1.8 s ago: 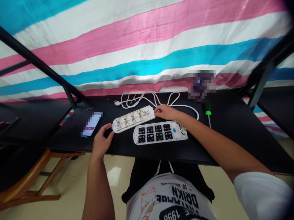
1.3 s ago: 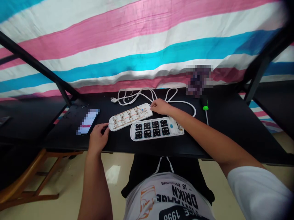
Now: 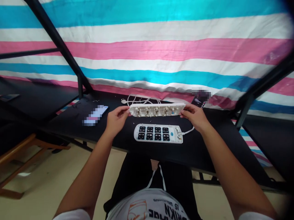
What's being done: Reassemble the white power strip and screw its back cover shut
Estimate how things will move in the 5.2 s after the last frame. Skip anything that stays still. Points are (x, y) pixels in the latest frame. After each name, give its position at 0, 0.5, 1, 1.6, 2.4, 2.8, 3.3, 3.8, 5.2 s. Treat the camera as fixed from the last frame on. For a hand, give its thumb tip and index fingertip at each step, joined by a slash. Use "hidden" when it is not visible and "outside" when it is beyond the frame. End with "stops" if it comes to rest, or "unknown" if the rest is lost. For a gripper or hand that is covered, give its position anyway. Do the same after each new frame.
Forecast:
white power strip back cover: (157, 110) (157, 131) (157, 133) (160, 132) (159, 133) (160, 131) (159, 129) (159, 132) (158, 132)
power strip socket housing with cord: (158, 134) (158, 134) (158, 134) (158, 134) (160, 140) (160, 137) (160, 139) (159, 141) (158, 141)
left hand: (130, 111)/(130, 108) (132, 128)/(134, 127) (132, 132)/(135, 132) (133, 134)/(136, 133) (144, 143)/(145, 124) (143, 140)/(144, 121) (144, 139)/(144, 120) (145, 141)/(145, 123) (145, 141)/(144, 123)
right hand: (180, 111)/(181, 107) (181, 123)/(180, 122) (178, 132)/(176, 125) (186, 132)/(185, 126) (185, 144)/(174, 127) (186, 140)/(177, 122) (183, 138)/(177, 119) (178, 143)/(170, 124) (176, 143)/(171, 125)

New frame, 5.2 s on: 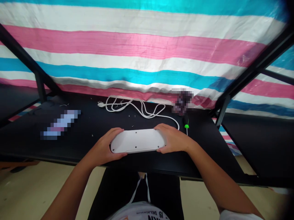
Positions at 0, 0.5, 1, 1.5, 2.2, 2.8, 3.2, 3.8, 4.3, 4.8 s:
right hand: (159, 151)/(153, 131) (159, 151)/(154, 132) (159, 151)/(153, 132) (160, 150)/(153, 132) (157, 152)/(151, 132) (158, 152)/(152, 132) (155, 155)/(150, 132) (165, 150)/(158, 131) (166, 152)/(159, 128) (164, 150)/(158, 129)

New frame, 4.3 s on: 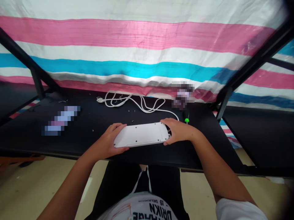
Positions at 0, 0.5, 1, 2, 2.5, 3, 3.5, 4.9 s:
left hand: (127, 147)/(126, 126) (127, 146)/(126, 126) (128, 147)/(128, 126) (123, 149)/(125, 128) (119, 149)/(120, 128) (116, 148)/(119, 130) (114, 149)/(114, 132) (119, 145)/(117, 130)
right hand: (166, 145)/(159, 123) (164, 144)/(158, 123) (163, 147)/(158, 126) (161, 147)/(158, 128) (167, 145)/(161, 127) (167, 145)/(161, 126) (169, 144)/(162, 126) (169, 127)/(168, 119)

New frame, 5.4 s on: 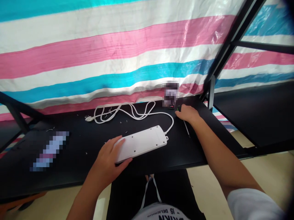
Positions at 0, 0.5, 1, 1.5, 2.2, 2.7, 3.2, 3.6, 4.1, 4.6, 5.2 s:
white power strip back cover: (138, 143) (140, 142) (139, 144) (138, 148) (141, 150) stops
power strip socket housing with cord: (139, 153) (154, 145) (163, 142) (165, 143) (142, 158) stops
green and black screwdriver: (185, 123) (186, 122) (186, 123) (187, 122) (160, 112) (131, 101) (123, 103) (136, 99) (157, 107) (156, 107) (158, 106)
small metal screw: (120, 123) (120, 123) (120, 123) (120, 123) (120, 123) (120, 123) (120, 123) (132, 125) (149, 128) (150, 128) hidden
left hand: (128, 157)/(127, 140) (158, 148)/(161, 129) (167, 145)/(167, 132) (169, 147)/(165, 133) (128, 165)/(122, 144) stops

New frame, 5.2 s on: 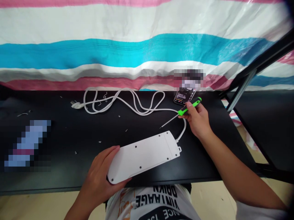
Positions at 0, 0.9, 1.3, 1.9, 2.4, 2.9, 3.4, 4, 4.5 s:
green and black screwdriver: (181, 112) (157, 127) (146, 131) (168, 118) (185, 111) (191, 109) (186, 113) (162, 129) (162, 128)
small metal screw: (126, 130) (126, 130) (126, 130) (139, 124) (152, 122) (157, 119) (153, 127) (137, 146) (137, 144)
right hand: (187, 103)/(187, 104) (161, 127)/(163, 120) (153, 137)/(152, 127) (177, 117)/(177, 112) (198, 102)/(194, 105) (205, 99)/(199, 104) (197, 103)/(192, 107) (169, 122)/(170, 120) (166, 122)/(169, 119)

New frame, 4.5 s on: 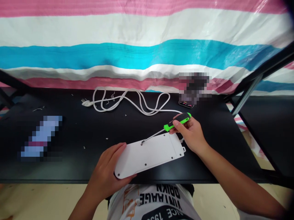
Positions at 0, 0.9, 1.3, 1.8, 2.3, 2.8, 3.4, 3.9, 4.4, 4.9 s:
green and black screwdriver: (167, 128) (160, 118) (144, 114) (164, 109) (186, 116) (202, 140) (203, 142) (209, 134) (174, 120) (134, 128)
small metal screw: (125, 115) (125, 115) (125, 116) (139, 119) (153, 122) (173, 157) (176, 156) (177, 144) hidden hidden
right hand: (172, 121)/(175, 119) (170, 118)/(170, 114) (151, 114)/(154, 109) (176, 106)/(176, 105) (203, 108)/(200, 109) (213, 130)/(210, 127) (214, 133)/(212, 129) (224, 128)/(220, 125) (189, 116)/(187, 114) (143, 125)/(146, 119)

